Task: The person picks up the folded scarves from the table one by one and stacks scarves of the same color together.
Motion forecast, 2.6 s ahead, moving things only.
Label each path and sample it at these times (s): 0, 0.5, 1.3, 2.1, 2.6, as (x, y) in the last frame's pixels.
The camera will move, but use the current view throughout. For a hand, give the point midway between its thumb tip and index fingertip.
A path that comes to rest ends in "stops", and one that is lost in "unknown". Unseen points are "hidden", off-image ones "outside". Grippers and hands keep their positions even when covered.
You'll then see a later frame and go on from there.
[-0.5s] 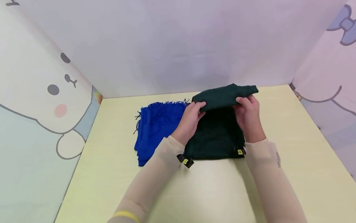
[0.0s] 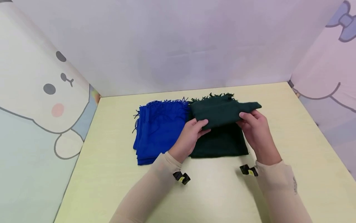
folded dark green scarf: (220, 113) (218, 123) (216, 126) stops
left hand: (210, 120) (207, 137) (208, 144) (206, 152) (205, 154)
right hand: (242, 109) (237, 134) (234, 140) (234, 149) (231, 154)

